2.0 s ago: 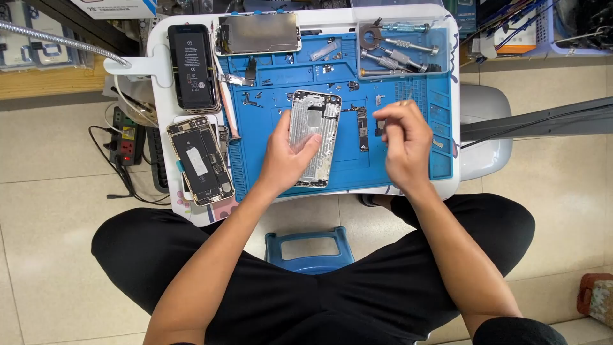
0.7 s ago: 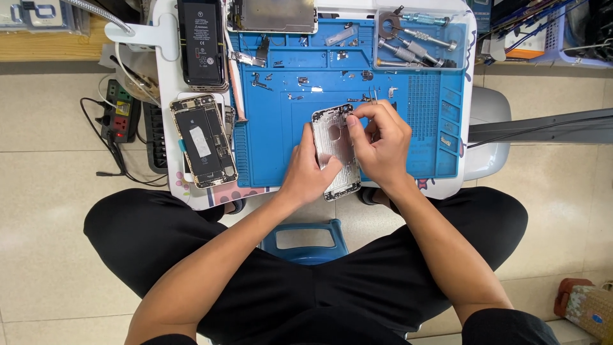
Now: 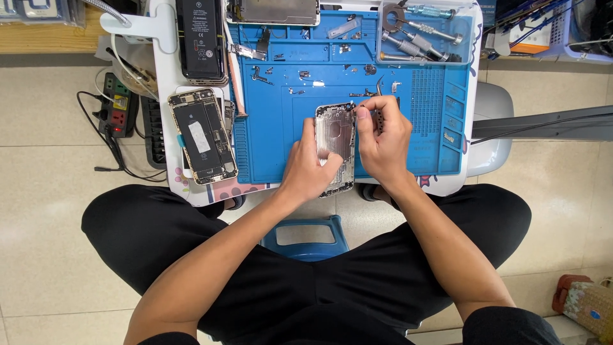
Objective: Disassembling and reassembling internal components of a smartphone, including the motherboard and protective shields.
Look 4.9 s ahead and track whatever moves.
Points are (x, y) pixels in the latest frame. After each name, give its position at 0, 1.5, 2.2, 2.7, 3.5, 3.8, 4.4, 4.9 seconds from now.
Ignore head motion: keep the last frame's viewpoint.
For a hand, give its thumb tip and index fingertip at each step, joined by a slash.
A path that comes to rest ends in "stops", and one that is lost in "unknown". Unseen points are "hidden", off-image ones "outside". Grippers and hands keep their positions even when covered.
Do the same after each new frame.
silver phone rear housing: (335, 149) (304, 104) (315, 116) (315, 115) (314, 113) (314, 115) (316, 112) (316, 110)
curved metal tweezers: hidden (440, 110) (428, 113) (433, 133) stops
thick silver precision screwdriver: (421, 44) (421, 44) (421, 44) (421, 44) (421, 44) (421, 38) (433, 51) (336, 110)
left hand: (329, 161)/(323, 119) (295, 111)/(310, 90) (308, 113)/(322, 110) (308, 112)/(322, 111) (309, 101)/(319, 103) (306, 105)/(316, 109) (298, 106)/(314, 106) (308, 105)/(324, 97)
right hand: (367, 107)/(363, 113) (438, 106)/(436, 102) (430, 117)/(433, 110) (431, 123)/(436, 114) (442, 54)/(438, 54) (429, 45)/(435, 37) (446, 38)/(442, 44) (330, 104)/(331, 109)

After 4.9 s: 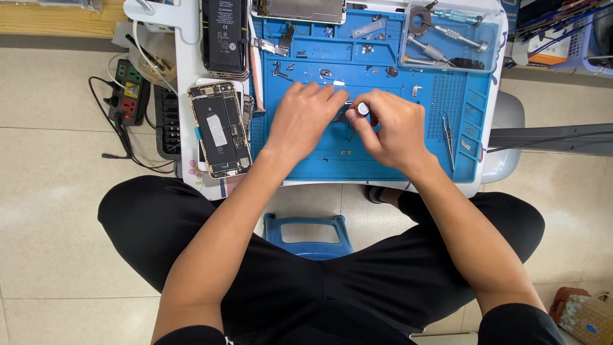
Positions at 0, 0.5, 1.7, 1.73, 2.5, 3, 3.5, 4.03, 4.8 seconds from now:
thick silver precision screwdriver: (358, 111) (356, 111) (354, 107) (354, 107) (352, 106) (354, 103) (350, 105) stops
left hand: (327, 104)/(344, 97) (327, 104)/(345, 96) (330, 106)/(341, 103) (330, 106)/(341, 103) (328, 106)/(339, 103) (326, 120)/(328, 98) (323, 120)/(334, 100) stops
right hand: (353, 105)/(354, 110) (350, 106)/(352, 109) (345, 104)/(353, 111) (345, 103)/(353, 111) (345, 104)/(355, 108) stops

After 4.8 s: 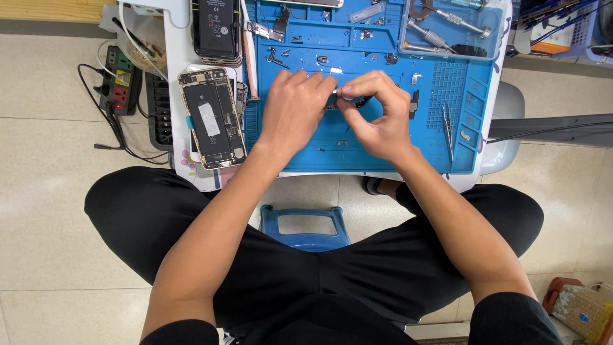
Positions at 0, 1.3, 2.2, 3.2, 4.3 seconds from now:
left hand: (319, 108)/(332, 88) (319, 107)/(332, 88) (321, 104)/(327, 97) (324, 99)/(324, 99) (320, 98)/(328, 95)

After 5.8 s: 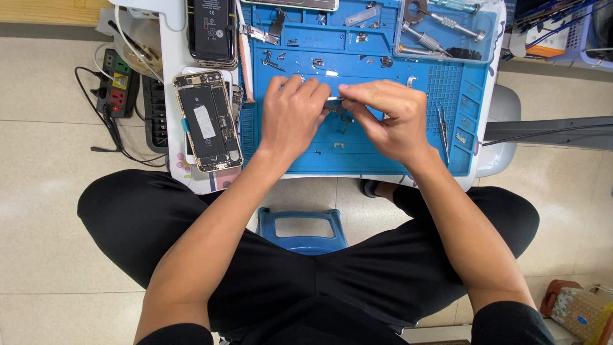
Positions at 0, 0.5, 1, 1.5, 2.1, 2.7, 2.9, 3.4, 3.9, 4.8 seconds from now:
curved metal tweezers: (443, 134) (443, 134) (443, 134) (443, 134) (443, 134) (443, 134) (443, 134) (443, 134) (449, 123) (382, 128)
thick silver precision screwdriver: (343, 96) (343, 95) (343, 95) (343, 95) (454, 44) (453, 22) (443, 31) stops
right hand: (347, 96)/(337, 93) (347, 96)/(338, 94) (346, 95)/(337, 94) (345, 98)/(337, 95) (485, 21)/(496, 21) (470, 31)/(475, 27) (459, 47)/(457, 46) (471, 49)/(464, 46) (448, 126)/(450, 122) (356, 114)/(356, 103)

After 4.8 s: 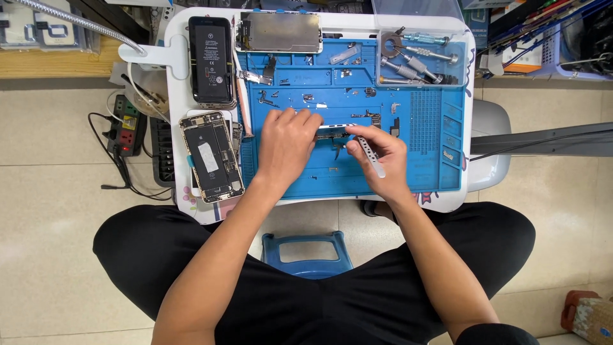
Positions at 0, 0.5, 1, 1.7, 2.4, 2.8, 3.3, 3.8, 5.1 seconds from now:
curved metal tweezers: (369, 154) (357, 155) (374, 142) (374, 138) (350, 149) (349, 147) (349, 148) (376, 153) (452, 132)
right hand: (345, 142)/(344, 132) (332, 154)/(337, 152) (359, 144)/(360, 143) (356, 135)/(354, 136) (331, 143)/(335, 143) (331, 140)/(334, 142) (331, 141)/(334, 142) (354, 146)/(357, 149) (440, 118)/(439, 124)

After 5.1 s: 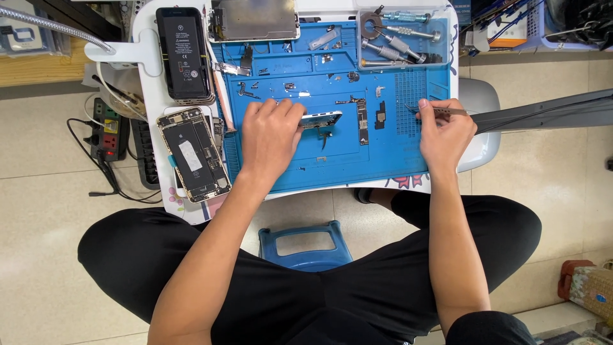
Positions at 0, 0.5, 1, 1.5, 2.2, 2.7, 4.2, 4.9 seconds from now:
curved metal tweezers: (438, 111) (446, 107) (434, 114) (424, 116) (437, 111) (424, 112) (421, 116) (421, 116)
thick silver precision screwdriver: (400, 46) (400, 46) (400, 46) (400, 46) (400, 46) (400, 46) (402, 40) (340, 117)
right hand: (425, 98)/(425, 104) (435, 95)/(436, 103) (429, 112)/(428, 97) (421, 127)/(426, 105) (436, 126)/(442, 107) (422, 127)/(427, 109) (419, 46)/(424, 48) (334, 109)/(343, 109)

